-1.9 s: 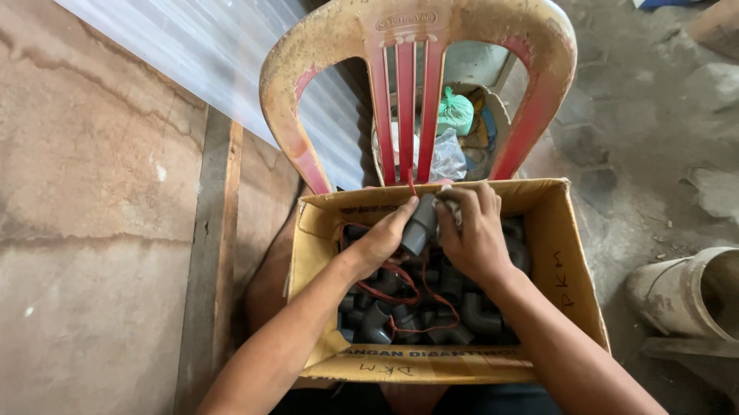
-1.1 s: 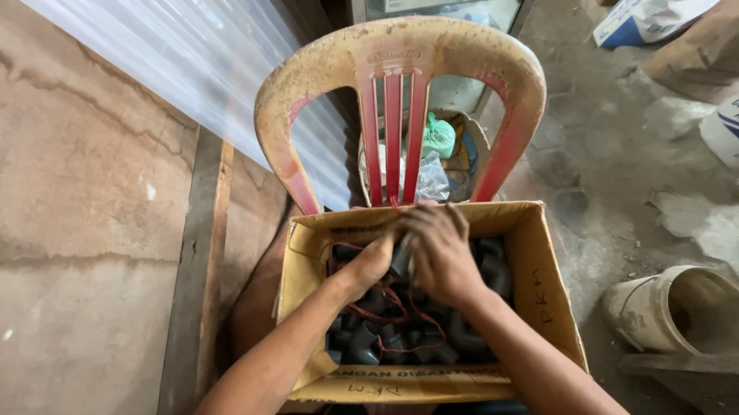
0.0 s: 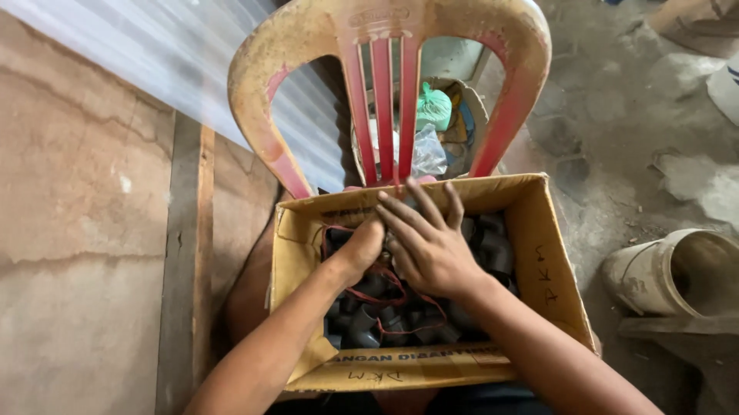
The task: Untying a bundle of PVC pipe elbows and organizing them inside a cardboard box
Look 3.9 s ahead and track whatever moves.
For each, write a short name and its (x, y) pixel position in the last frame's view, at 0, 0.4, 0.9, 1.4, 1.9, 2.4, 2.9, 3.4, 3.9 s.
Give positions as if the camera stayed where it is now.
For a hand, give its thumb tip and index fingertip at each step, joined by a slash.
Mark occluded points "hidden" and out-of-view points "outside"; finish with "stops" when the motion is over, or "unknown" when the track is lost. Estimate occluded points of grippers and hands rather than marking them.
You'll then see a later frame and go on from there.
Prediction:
dirty white rag: (416, 231) (417, 229) (417, 233) (417, 238) hidden hidden hidden (404, 211) (394, 214)
left hand: (405, 201)/(417, 230) (403, 200)/(407, 243) (409, 189)/(416, 215) (404, 203)/(407, 243) (399, 196)/(412, 229) (394, 191)/(411, 215) (411, 205)/(421, 216) (399, 187)/(410, 214) (393, 199)/(403, 225)
right hand: (392, 231)/(378, 201) (423, 196)/(416, 168) (385, 243)/(370, 211) (419, 201)/(406, 173) (402, 220)/(385, 184) (390, 245)/(371, 213) (414, 210)/(413, 178) (396, 234)/(398, 194) (399, 217)/(385, 188)

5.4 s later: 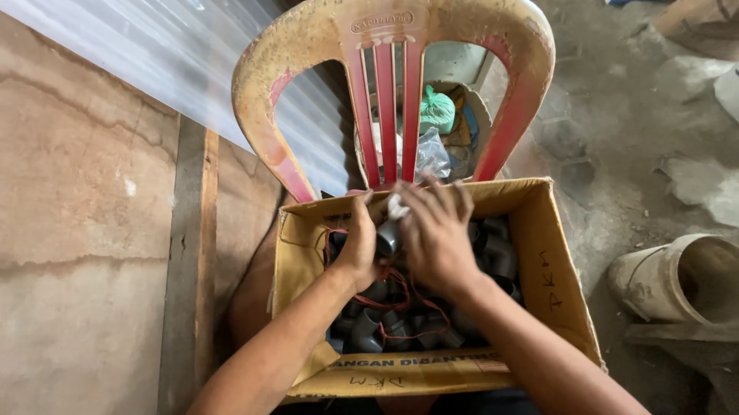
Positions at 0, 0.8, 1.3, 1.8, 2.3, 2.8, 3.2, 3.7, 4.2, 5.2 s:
gray PVC reducer coupling: (388, 236) (408, 213) (423, 216) (413, 222) (410, 232) (409, 224) (400, 217) (411, 226) (404, 224) (406, 235)
dirty white rag: (397, 207) (428, 193) (444, 185) (419, 212) (422, 232) (425, 238) (412, 239) (424, 232) (424, 236) hidden
left hand: (378, 182)/(411, 196) (423, 211)/(434, 191) (435, 240)/(423, 181) (425, 234)/(411, 173) (423, 242)/(400, 166) (425, 259)/(394, 163) (422, 253)/(394, 165) (426, 265)/(406, 177) (398, 201)/(415, 194) (408, 207)/(420, 220)
right hand: (405, 218)/(394, 189) (442, 213)/(423, 182) (460, 193)/(450, 160) (434, 227)/(412, 194) (441, 231)/(406, 206) (416, 233)/(420, 226) (409, 242)/(410, 235) (410, 230)/(419, 196) (431, 223)/(449, 201) (429, 214)/(433, 217)

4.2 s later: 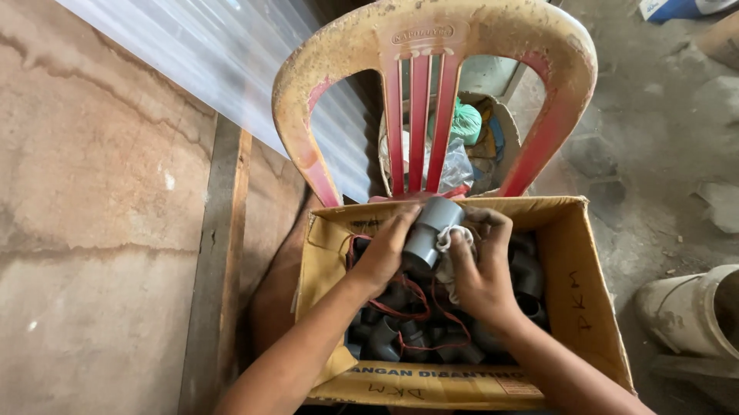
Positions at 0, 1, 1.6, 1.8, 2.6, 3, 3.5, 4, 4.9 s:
gray PVC reducer coupling: (431, 234) (431, 245) (427, 224) (431, 230) (464, 218) (451, 233) (445, 245) (479, 230) (430, 227)
dirty white rag: (453, 248) hidden (433, 275) (486, 307) stops
red plastic string: (417, 309) (419, 313) (416, 311) (414, 314) (409, 315) (408, 317) (411, 317) (409, 322) (402, 305)
left hand: (427, 211)/(444, 205) (435, 217)/(446, 231) (415, 202)/(423, 197) (430, 211)/(443, 209) (434, 229)/(438, 226) (429, 238)/(440, 210) (423, 251)/(448, 219) (440, 234)/(461, 210) (415, 229)/(413, 238)
right hand: (458, 235)/(477, 214) (458, 226)/(462, 230) (429, 277)/(431, 260) (448, 269)/(463, 243) (482, 218)/(484, 194) (473, 229)/(471, 213) (459, 229)/(451, 227) (510, 205)/(500, 218) (467, 238)/(489, 189)

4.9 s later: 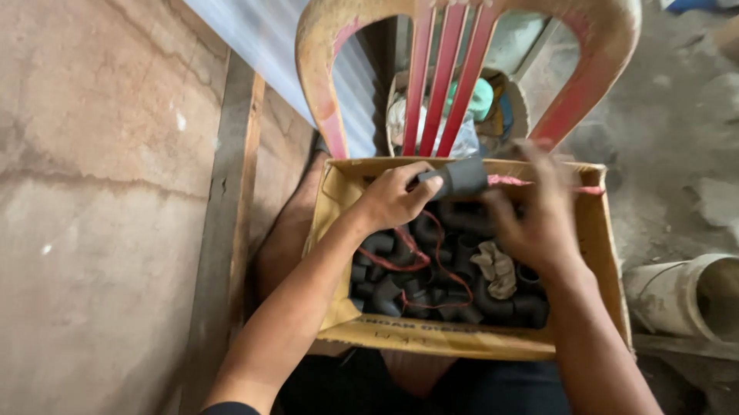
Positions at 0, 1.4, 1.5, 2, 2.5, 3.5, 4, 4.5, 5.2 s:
gray PVC reducer coupling: (453, 180) (418, 218) (419, 229) (418, 257) (435, 282) (432, 272) (420, 261) (420, 258) (433, 268)
red plastic string: (418, 256) (547, 233) (542, 232) (535, 244) (536, 261) (502, 263) (495, 260) (493, 263) (488, 261)
left hand: (440, 180)/(432, 193) (408, 222)/(400, 230) (406, 234)/(403, 237) (412, 269)/(402, 265) (421, 292)/(413, 292) (420, 287)/(418, 279) (407, 271)/(406, 272) (406, 269)/(403, 261) (411, 285)/(407, 260)
right hand: (488, 194)/(518, 144) (435, 237)/(440, 207) (453, 240)/(455, 229) (566, 268)/(605, 241) (451, 306)/(455, 258) (560, 257)/(538, 260) (516, 255)/(566, 225) (467, 293)/(461, 284) (509, 257)/(503, 257)

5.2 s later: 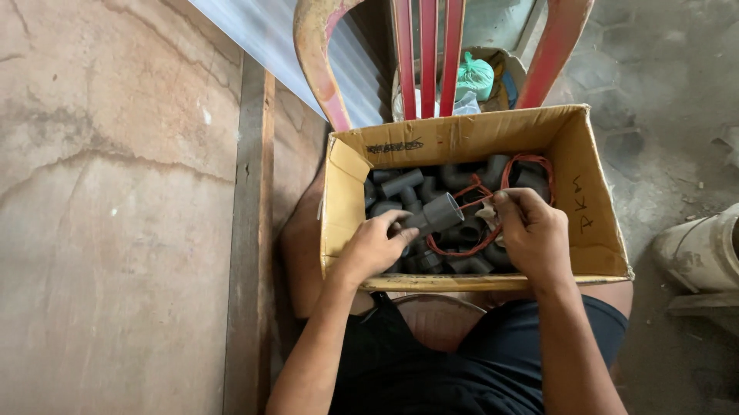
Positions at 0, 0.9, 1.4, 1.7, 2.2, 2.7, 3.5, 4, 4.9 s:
gray PVC reducer coupling: (434, 217) (414, 196) (414, 203) (410, 201) (418, 221) (427, 232) (406, 182) (409, 188) (407, 220)
left hand: (414, 232)/(411, 215) (416, 225)/(421, 189) (412, 216)/(406, 194) (410, 215)/(410, 197) (407, 222)/(420, 214) (437, 245)/(419, 229) (415, 205)/(422, 198) (427, 224)/(445, 205) (375, 190)/(405, 199)
right hand: (501, 196)/(496, 197) (433, 227)/(428, 214) (424, 249)/(424, 231) (424, 243)/(422, 234) (423, 247)/(411, 235) (444, 229)/(430, 213) (431, 228)/(430, 222) (437, 229)/(445, 225) (430, 234)/(435, 230)

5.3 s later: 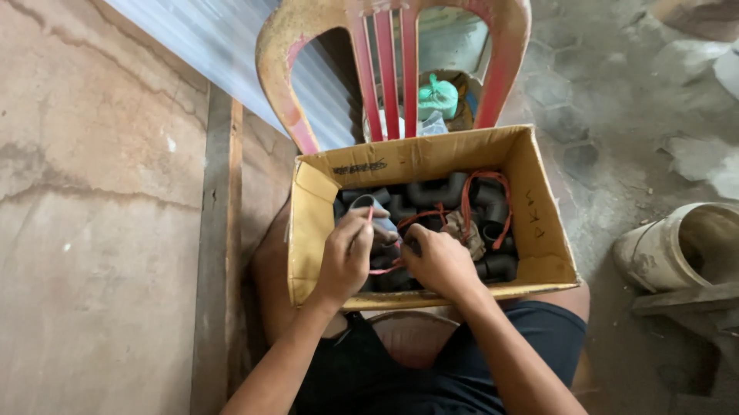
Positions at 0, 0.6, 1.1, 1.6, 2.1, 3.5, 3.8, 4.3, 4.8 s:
gray PVC reducer coupling: (374, 218) (381, 227) (404, 194) (399, 212) (401, 203) (376, 204) (379, 202) (383, 201) (371, 204)
red plastic string: (445, 213) (460, 206) (464, 207) (464, 206) (463, 208) (433, 245) (439, 233) stops
left hand: (370, 224)/(389, 239) (390, 225)/(403, 256) (418, 222)/(423, 219) (415, 231)/(415, 234) (417, 233)/(420, 226) (387, 220)/(393, 223) (390, 219)/(398, 226) (392, 218)/(396, 224) (377, 217)/(382, 225)
right hand: (401, 251)/(408, 245) (409, 232)/(410, 223) (419, 225)/(419, 225) (423, 224)/(423, 223) (419, 222)/(419, 226) (463, 257)/(456, 270) (494, 194)/(488, 205) (496, 202)/(489, 213) (488, 204)/(490, 216)

